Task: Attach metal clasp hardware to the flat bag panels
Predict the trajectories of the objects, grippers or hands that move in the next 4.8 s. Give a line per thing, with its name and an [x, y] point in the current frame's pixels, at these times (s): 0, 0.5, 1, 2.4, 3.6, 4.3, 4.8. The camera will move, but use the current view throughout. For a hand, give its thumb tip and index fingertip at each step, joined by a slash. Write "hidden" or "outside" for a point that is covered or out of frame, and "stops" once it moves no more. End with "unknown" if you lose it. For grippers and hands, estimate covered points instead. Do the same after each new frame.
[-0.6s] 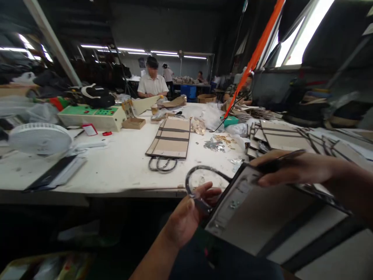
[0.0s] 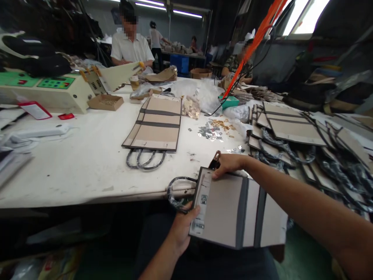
beige and black bag panel with handles: [242, 212] [245, 206] [250, 208] [240, 210] [254, 219] [246, 216] [241, 215]
hand tool with pale handle: hidden [240, 164] [229, 180] [209, 174] [239, 191] [241, 199] hidden
left hand: [202, 206]/[203, 199] [204, 201]/[204, 197] [207, 195]/[205, 192] [205, 195]/[206, 193] [205, 193]/[207, 176] [205, 187]/[206, 173] [204, 185]/[206, 174]
right hand: [214, 179]/[212, 174] [231, 144]/[234, 154] [239, 164]/[239, 178] [200, 167]/[210, 186] [213, 175]/[212, 179] [212, 185]/[209, 177] [238, 171]/[235, 168]

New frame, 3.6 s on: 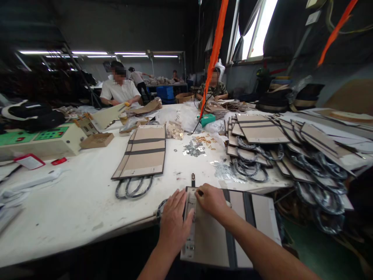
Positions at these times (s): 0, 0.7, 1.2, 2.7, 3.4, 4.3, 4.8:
beige and black bag panel with handles: [233, 228] [232, 226] [226, 226] [221, 233] [225, 235] [223, 229] [216, 224]
hand tool with pale handle: [223, 202] [225, 210] hidden hidden hidden [189, 184] [181, 181]
left hand: [188, 211]/[188, 194] [191, 205]/[191, 191] [189, 204]/[190, 192] [188, 203]/[189, 192] [188, 194]/[187, 193] stops
right hand: [197, 192]/[198, 195] [197, 201]/[194, 195] [220, 182]/[218, 181] [194, 193]/[191, 195] [195, 195]/[195, 194] [191, 162]/[197, 174] [176, 167]/[185, 178]

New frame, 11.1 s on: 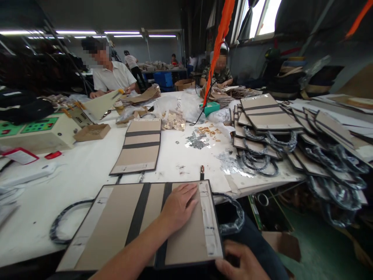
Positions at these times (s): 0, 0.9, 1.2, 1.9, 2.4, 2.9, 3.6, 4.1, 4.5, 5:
beige and black bag panel with handles: [146, 224] [144, 219] [144, 220] [146, 217] [145, 214] [144, 220] [141, 227] [143, 212] [148, 201] [146, 202]
left hand: [197, 199]/[200, 190] [197, 202]/[200, 188] [198, 201]/[201, 187] [195, 201]/[198, 187] [194, 201]/[198, 187] [194, 203]/[198, 187] [196, 204]/[197, 188] [192, 205]/[196, 188] [193, 205]/[197, 188] [193, 202]/[196, 188]
right hand: [220, 257]/[226, 269] [207, 195]/[205, 187] [207, 195]/[205, 191] [235, 172]/[231, 170] [230, 170]/[229, 168] [226, 164]/[226, 164] [203, 189]/[203, 190] [200, 183]/[200, 184] [199, 147]/[200, 144] [200, 147]/[199, 146]

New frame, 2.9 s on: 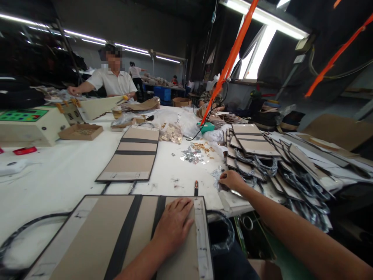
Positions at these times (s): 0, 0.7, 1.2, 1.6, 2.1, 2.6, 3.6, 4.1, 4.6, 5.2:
beige and black bag panel with handles: [134, 237] [130, 246] [134, 228] [139, 215] [137, 216] [131, 241] stops
hand tool with pale handle: hidden hidden hidden hidden hidden hidden hidden hidden [205, 197] [197, 197]
square metal clasp washer: hidden hidden hidden hidden hidden [205, 199] [203, 229] stops
right hand: [221, 181]/[221, 181] [200, 204]/[200, 206] [198, 198]/[197, 200] [196, 162]/[197, 159] [196, 162]/[196, 161] [205, 198]/[201, 193] [203, 232]/[201, 227] [208, 212]/[209, 217] [212, 172]/[215, 188] [191, 174]/[198, 192]

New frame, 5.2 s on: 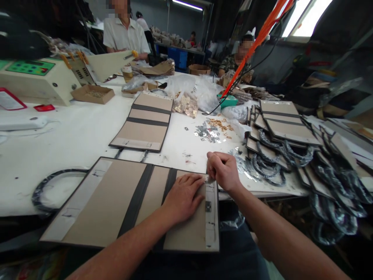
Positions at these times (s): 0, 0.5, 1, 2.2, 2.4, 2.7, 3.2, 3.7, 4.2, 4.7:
beige and black bag panel with handles: [141, 204] [137, 201] [142, 202] [146, 206] [145, 205] [146, 205] [145, 202] [145, 199] stops
hand tool with pale handle: [212, 177] [206, 170] [211, 176] hidden hidden hidden [223, 177] [212, 175] [218, 180] [224, 194]
left hand: [202, 196]/[206, 181] [202, 195]/[204, 179] [203, 195]/[203, 179] [204, 257]/[211, 210] [189, 252]/[212, 215] [195, 256]/[215, 214] [198, 252]/[213, 209] [199, 249]/[213, 207] stops
right hand: [208, 150]/[214, 171] [205, 150]/[212, 171] [213, 150]/[218, 169] [209, 181]/[209, 180] [209, 181]/[209, 180] [210, 178]/[212, 179] [224, 150]/[224, 168] [215, 145]/[216, 166] [219, 156]/[222, 175] [242, 168]/[241, 184]

